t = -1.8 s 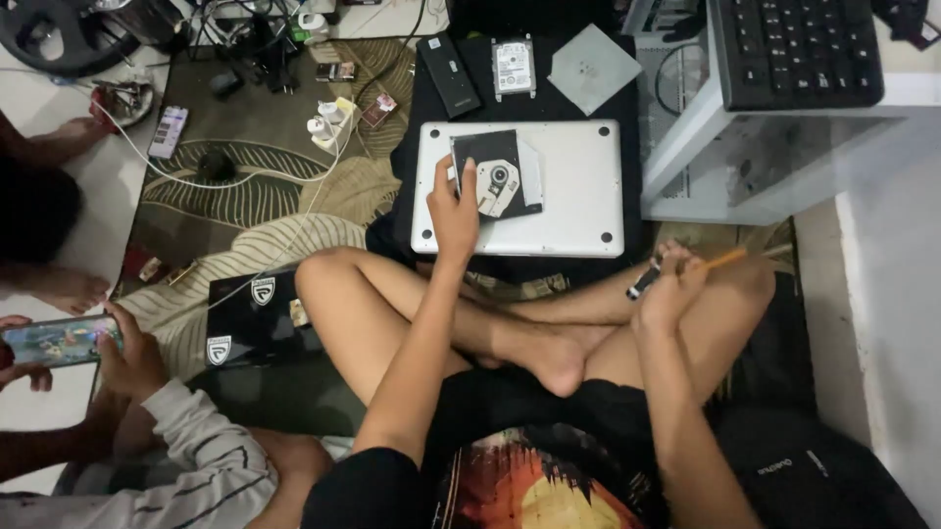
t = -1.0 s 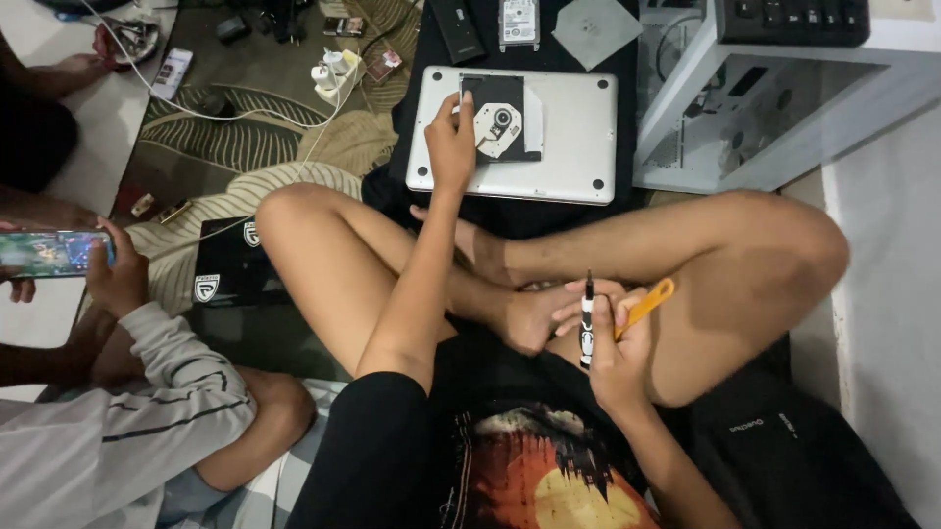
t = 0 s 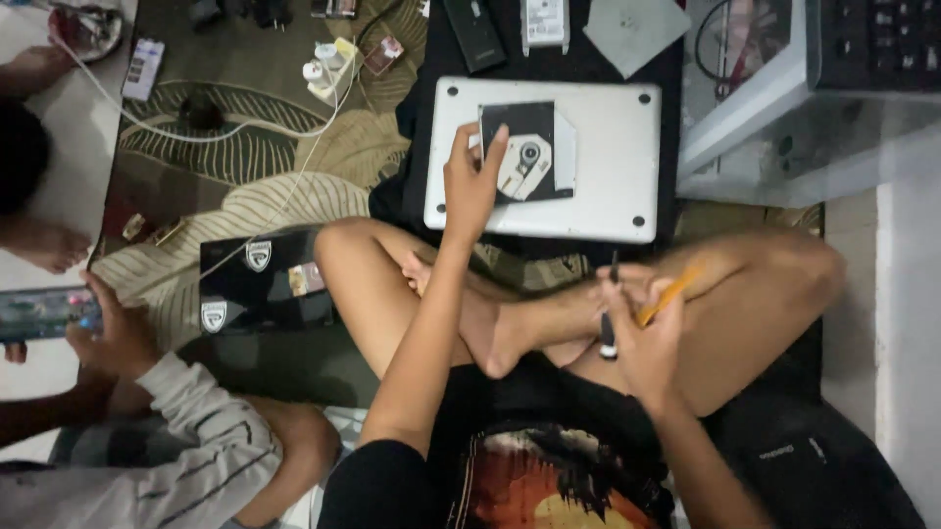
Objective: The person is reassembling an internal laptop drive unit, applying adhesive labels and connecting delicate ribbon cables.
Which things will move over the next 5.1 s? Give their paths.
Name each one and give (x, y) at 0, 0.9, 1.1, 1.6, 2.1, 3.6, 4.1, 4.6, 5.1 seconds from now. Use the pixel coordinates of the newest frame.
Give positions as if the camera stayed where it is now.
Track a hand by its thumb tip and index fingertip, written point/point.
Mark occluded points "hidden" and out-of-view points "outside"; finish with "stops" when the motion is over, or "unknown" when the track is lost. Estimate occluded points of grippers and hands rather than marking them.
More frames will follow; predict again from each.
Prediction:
black and white screwdriver: (610, 312) (583, 127) (587, 121) (613, 125) stops
small orange brush: (669, 294) (615, 101) (632, 110) (516, 131) (512, 149) (540, 184) (553, 172) (569, 142) (565, 167)
left hand: (503, 134)/(496, 130) (500, 161)/(458, 122) (505, 168)/(464, 127) (524, 210)/(468, 102) (523, 216)/(478, 107) (523, 212)/(489, 110) (527, 212)/(493, 113) (527, 211)/(516, 138) (528, 210)/(517, 139)
right hand: (589, 281)/(634, 303) (598, 104)/(594, 111) (615, 105)/(597, 123) (494, 142)/(502, 142) (500, 162)/(504, 157) (519, 190)/(522, 191) (558, 166)/(553, 162) (562, 138)/(550, 142) (552, 166)/(563, 174)

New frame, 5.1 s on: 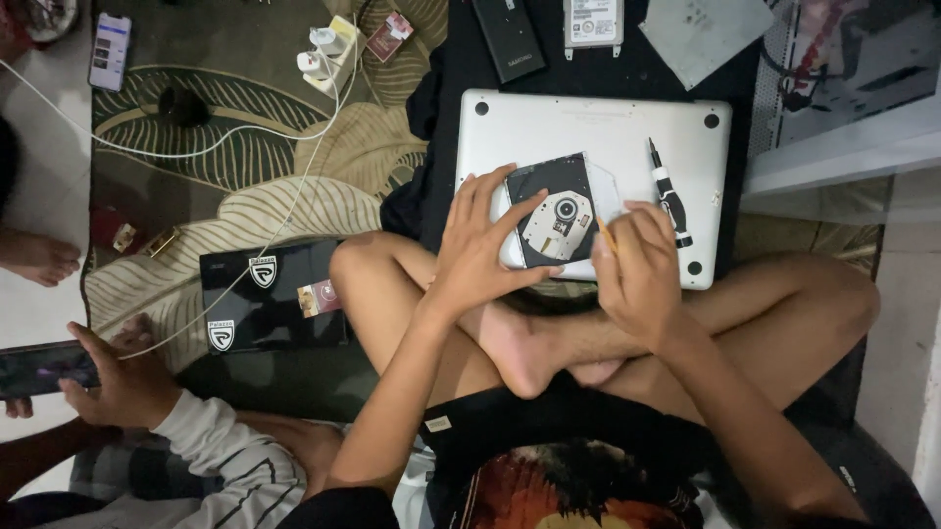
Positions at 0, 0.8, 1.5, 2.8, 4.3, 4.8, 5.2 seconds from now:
small orange brush: (606, 235) (577, 265) (585, 293) (586, 272) (583, 230) (536, 221) (598, 154)
left hand: (560, 275)/(548, 193) (558, 275)/(547, 195) (555, 279)/(548, 198) (555, 278)/(526, 170) (556, 283)/(515, 164) stops
right hand: (592, 235)/(602, 240) (586, 255)/(595, 256) (567, 285)/(548, 250) (589, 256)/(568, 228) (578, 227)/(572, 238) (526, 224)/(535, 235) (579, 151)/(587, 154)

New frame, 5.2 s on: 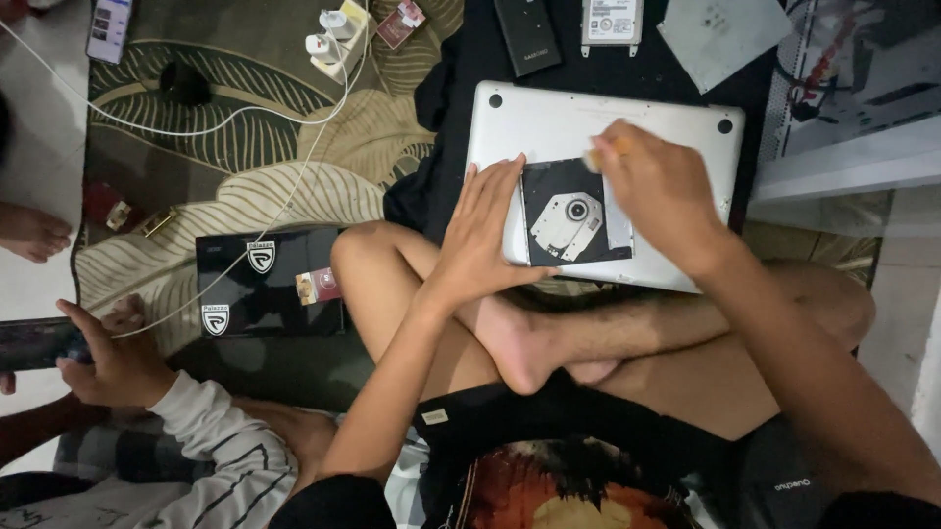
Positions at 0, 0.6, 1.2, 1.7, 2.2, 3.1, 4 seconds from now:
black and silver optical drive: (576, 210) (578, 207) (587, 227) (598, 225) (584, 225) (544, 222) (523, 247)
small orange brush: (610, 150) (625, 289) (683, 260) (781, 229) (714, 214) (657, 244) (680, 292)
left hand: (558, 275)/(521, 157) (561, 271)/(530, 157) (567, 257)/(562, 210) (572, 242)/(581, 218) (572, 234)/(584, 218) (547, 204)/(520, 192) (467, 242)/(484, 202)
right hand: (592, 146)/(599, 150) (610, 280)/(612, 278) (656, 243)/(638, 235) (778, 219)/(748, 206) (693, 196)/(696, 214) (644, 227)/(625, 233) (676, 280)/(647, 281)

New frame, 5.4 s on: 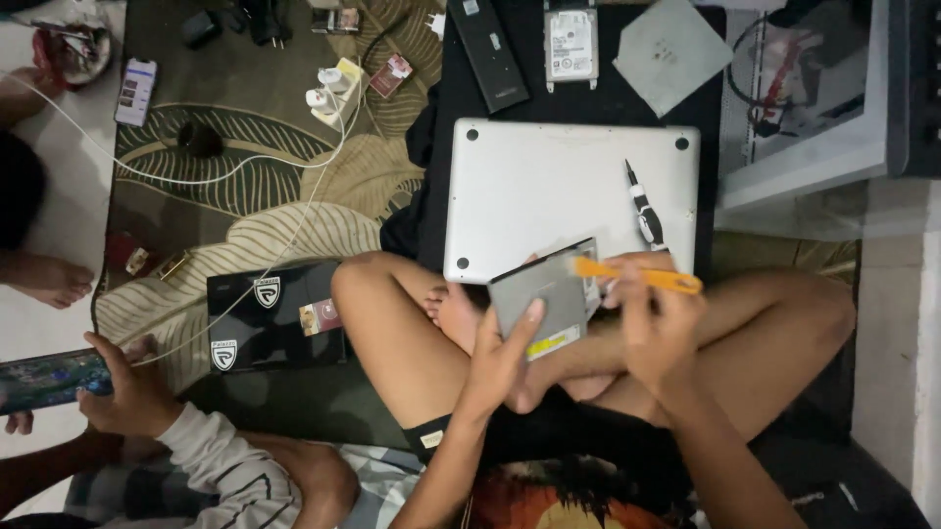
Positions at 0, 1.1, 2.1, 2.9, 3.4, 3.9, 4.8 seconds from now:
black and silver optical drive: (545, 298) (517, 259) (529, 272) (591, 289) (554, 276) (529, 231) (534, 236)
small orange brush: (635, 275) (612, 342) (690, 291) (698, 294) (670, 268) (624, 253) (581, 201)
left hand: (545, 315)/(540, 284) (489, 273)/(478, 241) (522, 268)/(502, 246) (507, 283)/(484, 229) (503, 229)/(486, 259) (532, 216)/(505, 176) (528, 278)/(503, 183)
right hand: (626, 266)/(605, 290) (609, 354)/(596, 335) (697, 272)/(661, 283) (652, 297)/(683, 314) (610, 276)/(657, 282) (628, 235)/(608, 268) (564, 199)/(568, 201)

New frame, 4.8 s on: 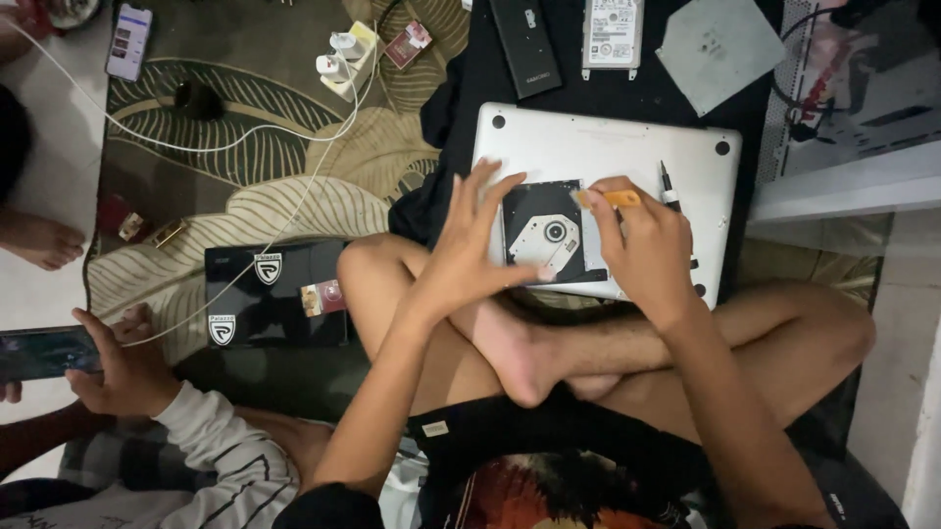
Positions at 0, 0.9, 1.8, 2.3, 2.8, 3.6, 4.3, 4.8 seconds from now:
small orange brush: (609, 198) (581, 274) (616, 243) (519, 221) (581, 260) (530, 231) (573, 276) (554, 296)
left hand: (543, 275)/(526, 173) (547, 289)/(506, 172) (544, 287)/(511, 175) (537, 289)/(507, 175) (545, 290)/(510, 174) stops
right hand: (591, 195)/(594, 196) (571, 272)/(567, 273) (599, 245)/(601, 248) (511, 228)/(514, 223) (568, 269)/(571, 264) (524, 240)/(530, 249) (560, 275)/(549, 274) (566, 286)/(534, 263)

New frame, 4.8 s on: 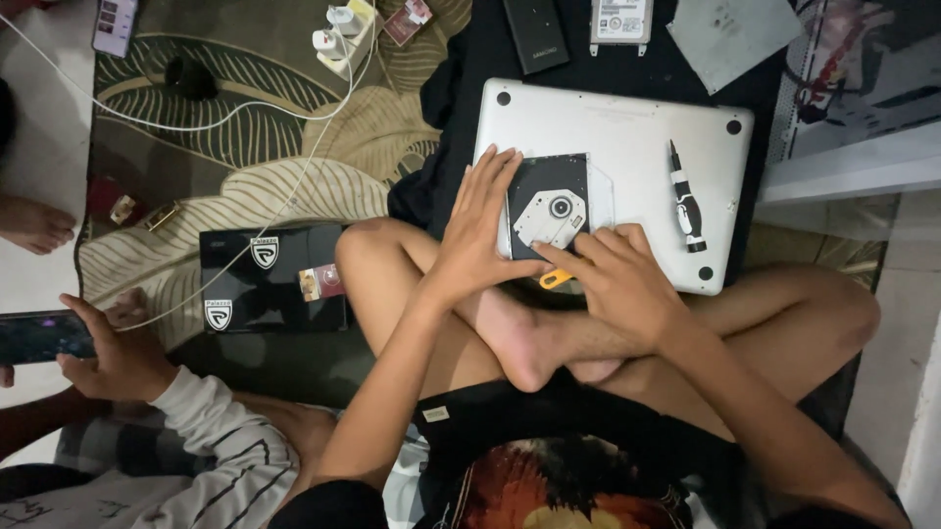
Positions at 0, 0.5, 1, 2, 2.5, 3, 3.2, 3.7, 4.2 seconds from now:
small orange brush: (560, 276) (623, 236) (574, 278) (561, 302) (572, 293) (569, 300) (573, 284) (599, 265) (589, 274)
left hand: (557, 270)/(521, 154) (557, 271)/(522, 153) (559, 272)/(523, 154) (549, 269)/(522, 152) (555, 263)/(557, 191) stops
right hand: (573, 267)/(540, 243) (611, 225)/(593, 198) (565, 262)/(556, 235) (538, 284)/(538, 260) (574, 273)/(548, 245) (548, 285)/(548, 249) (559, 266)/(557, 229) (584, 246)/(589, 205) (587, 240)/(587, 212)

